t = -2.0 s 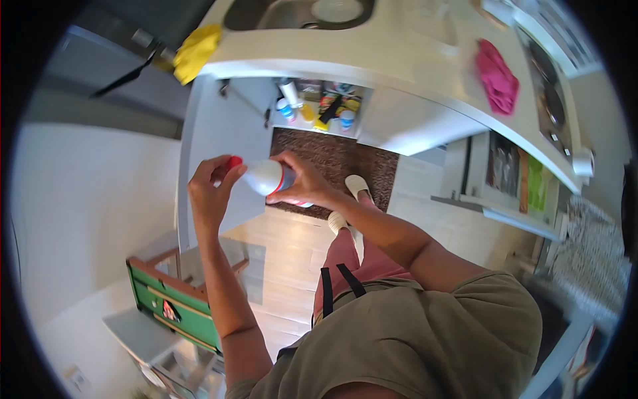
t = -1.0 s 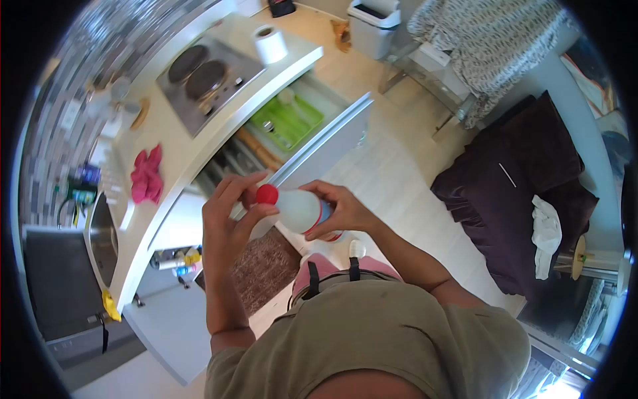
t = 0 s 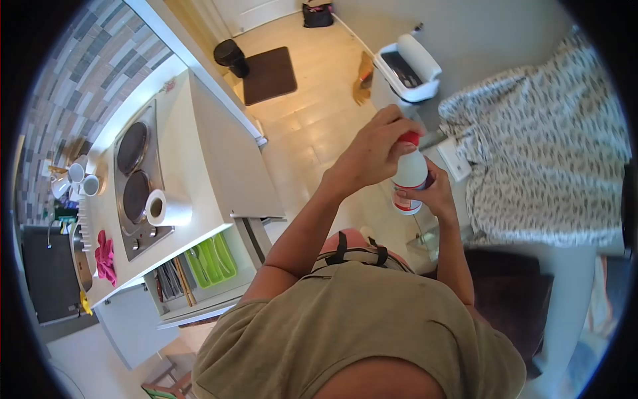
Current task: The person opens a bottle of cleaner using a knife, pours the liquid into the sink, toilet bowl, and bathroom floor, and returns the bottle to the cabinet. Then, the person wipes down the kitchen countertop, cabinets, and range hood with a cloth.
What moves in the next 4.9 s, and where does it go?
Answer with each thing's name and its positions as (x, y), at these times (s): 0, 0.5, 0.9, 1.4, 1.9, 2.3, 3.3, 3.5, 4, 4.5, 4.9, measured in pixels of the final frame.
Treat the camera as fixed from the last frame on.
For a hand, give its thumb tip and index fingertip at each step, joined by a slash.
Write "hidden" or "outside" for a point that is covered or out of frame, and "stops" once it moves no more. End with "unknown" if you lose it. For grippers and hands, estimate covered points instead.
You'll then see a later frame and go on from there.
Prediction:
white cleaner bottle: (410, 180) (327, 32) outside outside outside outside (201, 8) (191, 19) (138, 84) (123, 112) (129, 114)
red bottle cap: (409, 139) (308, 3) outside outside outside outside outside (189, 4) (147, 49) (133, 93) (136, 105)
left hand: (413, 142)/(417, 132) (322, 2)/outside outside outside outside outside outside (189, 4)/(188, 4) (143, 51)/(148, 49) (131, 94)/(134, 94) (135, 106)/(136, 106)
right hand: (398, 192)/(404, 158) (323, 36)/(317, 24) outside outside outside outside (207, 4)/(200, 11) (199, 14)/(191, 21) (140, 83)/(136, 89) (120, 116)/(120, 118) (127, 120)/(129, 119)

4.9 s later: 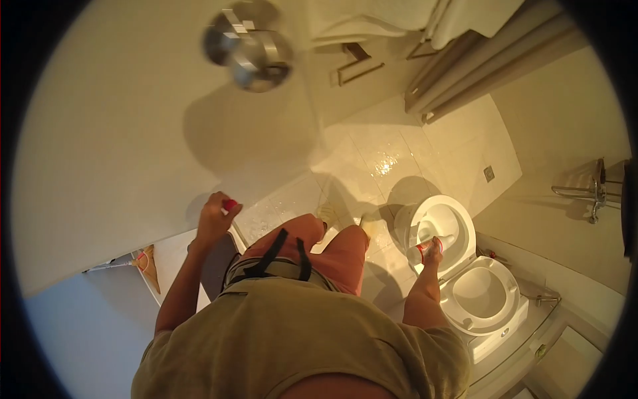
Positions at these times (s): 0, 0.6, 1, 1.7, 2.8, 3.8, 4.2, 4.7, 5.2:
white cleaner bottle: (433, 248) (439, 231) (435, 248) (434, 245) (432, 246) (504, 185) (501, 181) (495, 185) (494, 186)
red bottle cap: (230, 205) (297, 202) (308, 206) (325, 204) (349, 194) (434, 118) (416, 107) stops
left hand: (239, 204)/(229, 200) (305, 203)/(295, 201) (315, 206)/(306, 203) (333, 206)/(323, 201) (356, 196)/(347, 190) (439, 123)/(433, 118) (419, 113)/(414, 107) stops
right hand: (435, 233)/(432, 235) (437, 219)/(437, 223) (433, 237)/(435, 240) (431, 233)/(439, 239) (431, 239)/(433, 238) (506, 179)/(506, 183) (504, 174)/(502, 180) (499, 177)/(497, 185) (499, 178)/(496, 182)

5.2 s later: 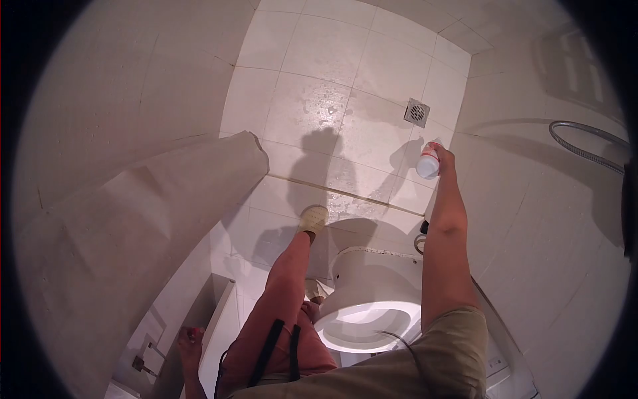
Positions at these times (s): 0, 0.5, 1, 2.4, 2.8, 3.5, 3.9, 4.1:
white cleaner bottle: (430, 161) (428, 167) (420, 227) hidden hidden outside outside outside
red bottle cap: (193, 332) (198, 337) (203, 365) outside outside outside stops
left hand: (199, 328)/(193, 329) (202, 331)/(196, 332) (206, 360)/(201, 359) outside outside outside outside outside
right hand: (430, 140)/(431, 146) (429, 147)/(432, 151) (411, 217)/(436, 220) (230, 397)/(240, 395) (208, 397)/(216, 397) outside outside outside

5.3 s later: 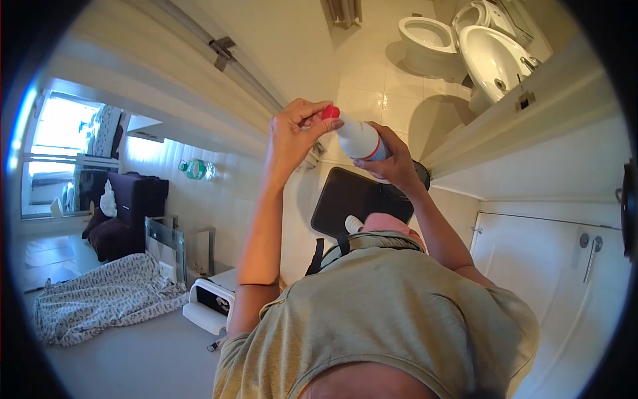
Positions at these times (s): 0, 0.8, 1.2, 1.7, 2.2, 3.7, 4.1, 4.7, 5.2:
white cleaner bottle: (363, 144) (500, 207) (538, 233) (530, 193) (498, 118) hidden hidden (473, 305) (483, 297)
red bottle cap: (330, 114) (515, 163) (582, 214) (575, 169) (516, 70) hidden hidden (498, 323) (511, 308)
cream door with round metal knob: (274, 45) (274, 45) (274, 45) (274, 45) (274, 45) hidden hidden (347, 18) (340, 40)
left hand: (336, 119)/(329, 105) (520, 167)/(503, 157) (583, 218)/(587, 211) (575, 172)/(576, 172) (511, 74)/(523, 67) unknown
right hand: (358, 160)/(368, 122) (487, 218)/(510, 190) (532, 248)/(540, 212) (524, 211)/(531, 170) (484, 121)/(506, 100) unknown

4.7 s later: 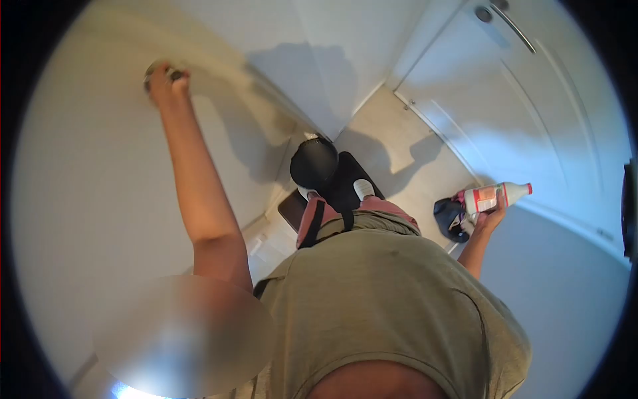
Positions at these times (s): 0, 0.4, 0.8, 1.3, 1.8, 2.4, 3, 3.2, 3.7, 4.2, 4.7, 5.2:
white cleaner bottle: (493, 198) (495, 188) (495, 192) (495, 193) (416, 259) (244, 397) outside outside (166, 392) (131, 368) (104, 336) (90, 281)
red bottle cap: (528, 189) (529, 171) (526, 166) (521, 158) (399, 238) outside outside outside outside (124, 374) (97, 340) (80, 287)
cream door with round metal knob: (130, 170) (147, 212) (163, 237) (202, 239) (189, 203) (189, 203) hidden hidden hidden hidden hidden hidden
left hand: (166, 59)/(157, 65) (182, 85)/(196, 71) (200, 110)/(213, 89) (255, 121)/(263, 106) (355, 240)/(339, 215) outside outside outside (161, 396)/(161, 396) (126, 370)/(125, 369) (100, 336)/(97, 335) (86, 284)/(82, 281)
right hand: (501, 190)/(499, 184) (498, 179)/(495, 172) (495, 185)/(495, 172) (494, 189)/(492, 169) (409, 258)/(402, 230) (249, 397)/(235, 389) outside outside (171, 393)/(163, 387) (136, 370)/(128, 362) (108, 338)/(101, 328) (93, 281)/(90, 273)

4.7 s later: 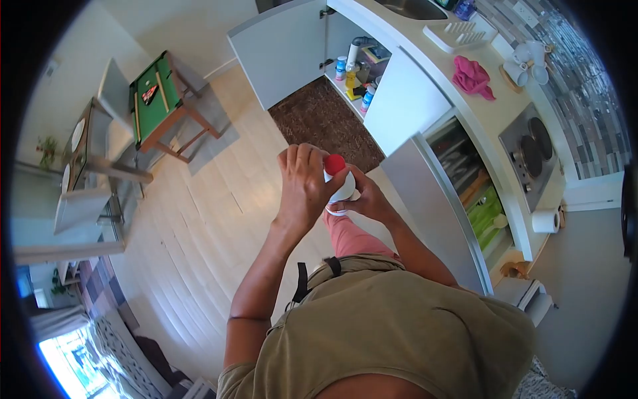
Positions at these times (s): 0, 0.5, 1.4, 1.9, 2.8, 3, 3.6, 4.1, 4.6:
white cleaner bottle: (341, 188) (341, 76) (363, 74) stops
red bottle cap: (334, 164) (336, 45) (368, 72) (363, 67) stops
white cabinet door: (281, 52) (281, 52) (281, 52) (281, 52) (281, 52) (281, 52) (281, 52) (281, 52) (294, 46)
left hand: (340, 167)/(326, 156) (341, 64)/(335, 50) (331, 115)/(331, 115) (332, 118)/(332, 117) (330, 119)/(330, 118) (329, 122)/(329, 121) (327, 120)/(325, 120) (256, 12)/(253, 13) (271, 32)/(273, 35)
right hand: (332, 209)/(334, 161) (331, 83)/(339, 69) (358, 75)/(366, 74) (362, 87)/(376, 86) (359, 69)/(363, 66) (338, 58)/(336, 56) (334, 56)/(335, 51) (395, 102)/(399, 97) (396, 117)/(403, 113)

